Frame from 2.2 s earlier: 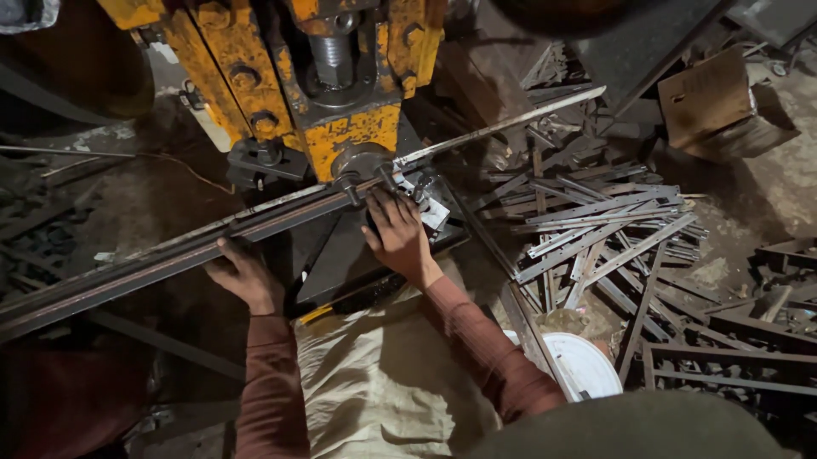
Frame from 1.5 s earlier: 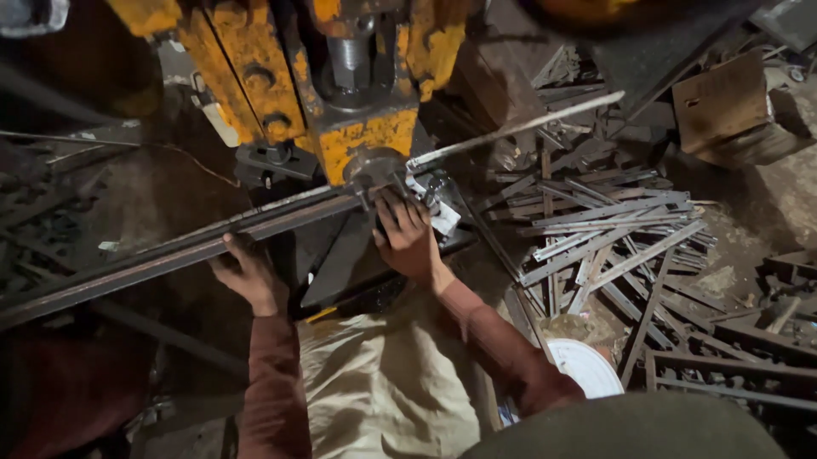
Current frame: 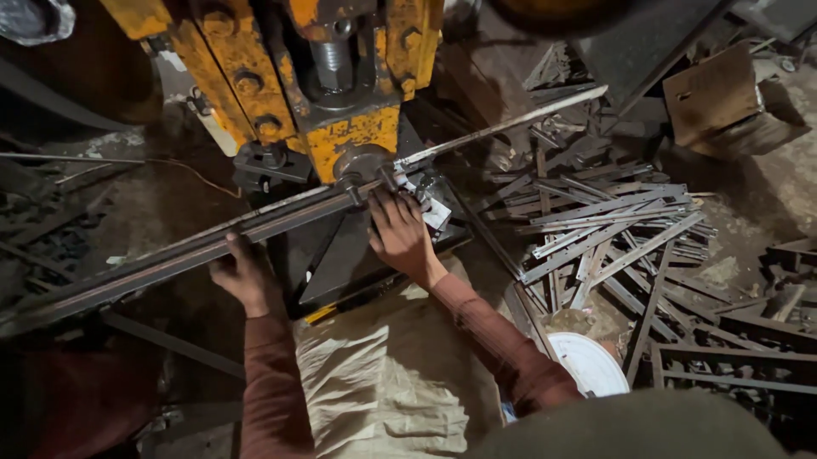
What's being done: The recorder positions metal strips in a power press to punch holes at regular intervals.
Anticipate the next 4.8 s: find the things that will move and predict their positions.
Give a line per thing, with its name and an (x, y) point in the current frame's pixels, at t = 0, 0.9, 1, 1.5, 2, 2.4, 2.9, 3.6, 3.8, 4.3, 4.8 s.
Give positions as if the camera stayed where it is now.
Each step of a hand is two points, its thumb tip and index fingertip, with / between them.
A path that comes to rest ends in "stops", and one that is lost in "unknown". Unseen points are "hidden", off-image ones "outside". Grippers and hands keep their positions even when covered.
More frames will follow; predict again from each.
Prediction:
long steel angle strip: (208, 251) (321, 214) (319, 210) (320, 214) (322, 211) (321, 208) (319, 209) (318, 206) (319, 207) (320, 208) (327, 210)
left hand: (229, 236)/(230, 236) (245, 242)/(240, 234) (240, 243)/(236, 237) (246, 239)/(249, 238) (243, 238)/(247, 238) (246, 236)/(251, 236) (247, 235)/(251, 236) (245, 232)/(254, 237) (245, 232)/(254, 238) (246, 232)/(254, 235) (250, 240)/(253, 237)
right hand: (372, 230)/(373, 197) (471, 153)/(472, 149) (467, 153)/(465, 150) (468, 152)/(463, 150) (465, 151)/(462, 150) (467, 150)/(470, 142) (467, 147)/(461, 149) (467, 145)/(460, 140) (466, 143)/(460, 141) (471, 145)/(463, 144) (474, 152)/(465, 148)

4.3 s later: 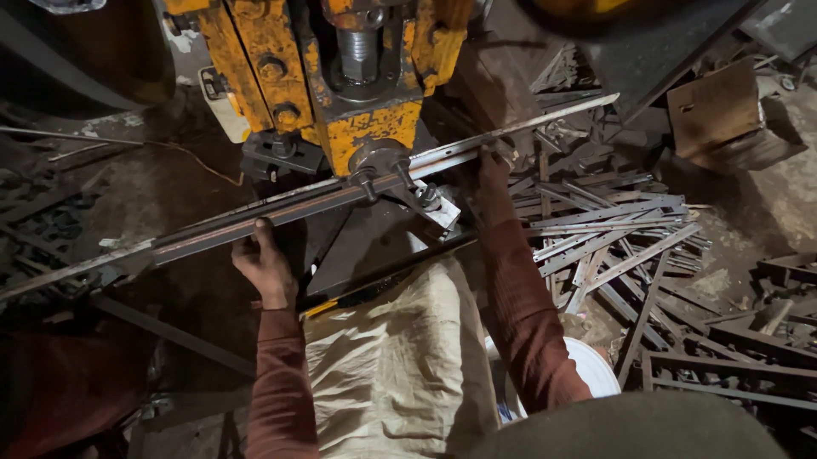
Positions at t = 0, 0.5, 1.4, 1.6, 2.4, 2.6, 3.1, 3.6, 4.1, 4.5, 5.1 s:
long steel angle strip: (332, 199) (340, 201) (336, 197) (342, 192) (431, 168) (430, 168) (430, 167) (422, 169) stops
left hand: (258, 219)/(266, 222) (262, 228)/(264, 225) (258, 222)/(271, 232) (265, 221)/(279, 237) (270, 221)/(267, 210) (267, 221)/(267, 212) (272, 221)/(267, 209) (273, 220)/(277, 212) (275, 219)/(279, 211) (273, 227)/(261, 217) (278, 223)/(264, 218)
right hand: (485, 144)/(476, 142) (489, 151)/(480, 147) (462, 148)/(453, 154) (466, 142)/(460, 147) (514, 132)/(518, 128) (514, 133)/(519, 129) (510, 130)/(516, 130) (468, 147)/(474, 140) (467, 146)/(471, 142) (468, 155)/(474, 146) (468, 148)/(471, 145)

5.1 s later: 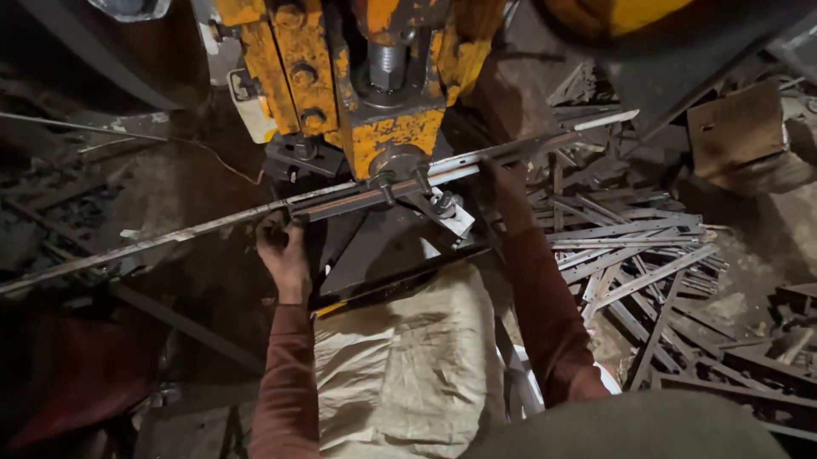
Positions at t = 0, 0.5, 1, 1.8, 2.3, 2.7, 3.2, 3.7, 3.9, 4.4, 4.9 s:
long steel angle strip: (438, 176) (436, 178) (449, 174) (502, 158) (502, 158) (505, 158) (503, 160) (502, 158) (501, 160) (504, 150) (513, 150)
left hand: (297, 223)/(284, 217) (295, 223)/(280, 215) (300, 219)/(271, 214) (408, 230)/(393, 193) (410, 230)/(399, 192) (411, 229)/(403, 192) (411, 229)/(400, 193) (410, 227)/(400, 190) (409, 225)/(398, 189) stops
right hand: (483, 158)/(486, 155) (476, 155)/(472, 160) (486, 156)/(484, 156) (534, 145)/(541, 145) (538, 141)/(540, 142) (539, 144)/(552, 141) (538, 146)/(549, 140) (536, 145)/(552, 136) (536, 146)/(547, 139) (538, 140)/(548, 128) (540, 131)/(548, 133)

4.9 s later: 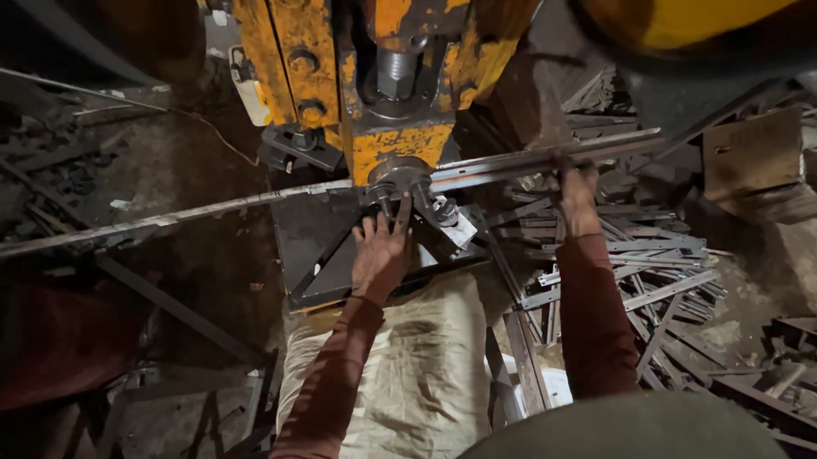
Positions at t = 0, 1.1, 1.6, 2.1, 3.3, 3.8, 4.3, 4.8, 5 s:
long steel angle strip: (526, 167) (592, 228) (284, 331) (185, 256) (183, 242) stops
left hand: (411, 232)/(404, 192) (440, 278)/(440, 268) (316, 284)/(315, 269) (227, 240)/(232, 237) (232, 228)/(240, 221) (235, 226)/(241, 222) (230, 228)/(237, 223) (237, 224)/(245, 222) (238, 226)/(248, 226)
right hand: (556, 148)/(564, 151) (682, 196)/(702, 179) (242, 353)/(228, 335) (331, 277)/(344, 236) (327, 277)/(354, 218) stops

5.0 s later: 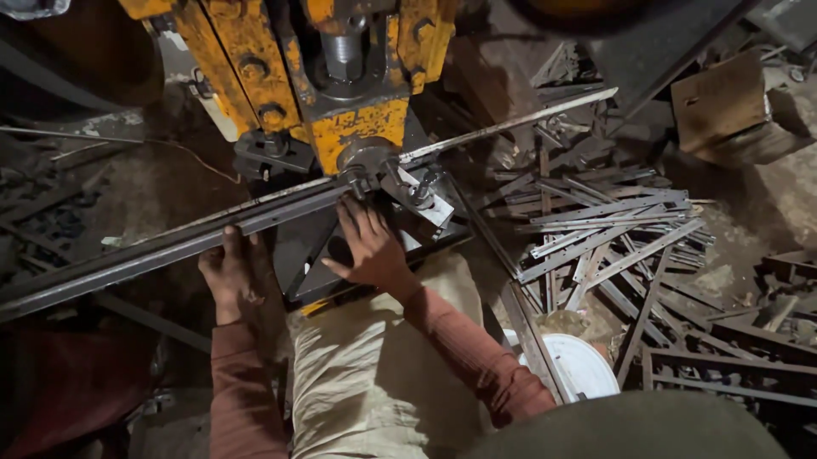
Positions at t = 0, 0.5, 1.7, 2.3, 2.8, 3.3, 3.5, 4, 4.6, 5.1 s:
long steel angle strip: (183, 246) (182, 250) (214, 242) (218, 238) (218, 237) (216, 239) (216, 228) (214, 236) (214, 236) (233, 236)
left hand: (230, 227)/(239, 226) (227, 223)/(241, 232) (256, 228)/(248, 216) (257, 228)/(256, 220) (256, 226)/(253, 216) (255, 226)/(257, 222) (250, 225)/(247, 212) (253, 225)/(257, 225) (240, 218)/(260, 226) (259, 218)/(275, 234)
right hand: (324, 257)/(341, 203) (326, 259)/(341, 203) (356, 233)/(381, 186) (357, 231)/(380, 184) (358, 231)/(380, 185) (359, 231)/(380, 184) (364, 234)/(378, 189) (369, 234)/(375, 185) (370, 235)/(376, 184) (401, 209)/(415, 182)

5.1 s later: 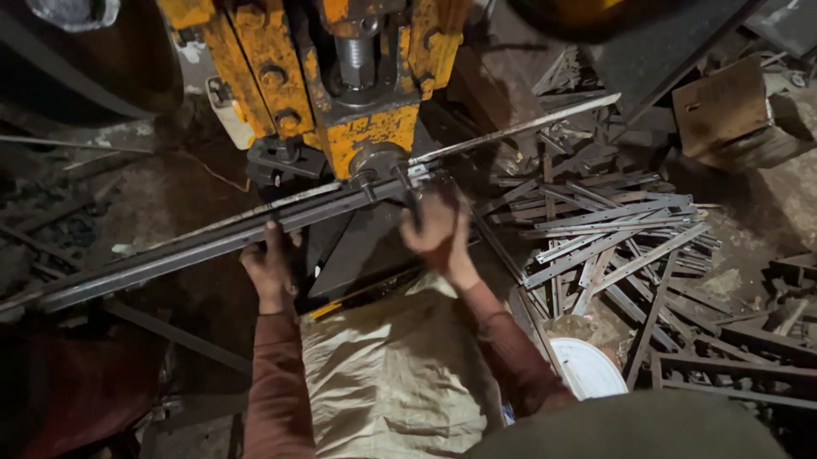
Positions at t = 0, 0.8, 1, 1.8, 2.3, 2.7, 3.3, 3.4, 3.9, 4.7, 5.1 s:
long steel angle strip: (245, 236) (338, 202) (333, 204) (333, 205) (330, 209) (330, 204) (330, 206) (329, 204) (329, 203) (327, 197) (343, 195)
left hand: (270, 219)/(285, 234) (260, 233)/(253, 221) (246, 236)/(241, 223) (246, 239)/(235, 224) (245, 243)/(230, 231) (243, 243)/(228, 235) (243, 238)/(229, 225) (241, 237)/(228, 224) (237, 236)/(226, 223) (240, 221)/(254, 222) (260, 216)/(271, 220)
right hand: (409, 210)/(423, 183) (480, 148)/(475, 147) (474, 148)/(475, 147) (471, 146)/(471, 146) (472, 146)/(469, 143) (470, 144)/(464, 144) (469, 146)/(465, 144) (469, 147)/(465, 145) (462, 145)/(462, 145) (463, 137)/(464, 139) (452, 149)/(449, 149)

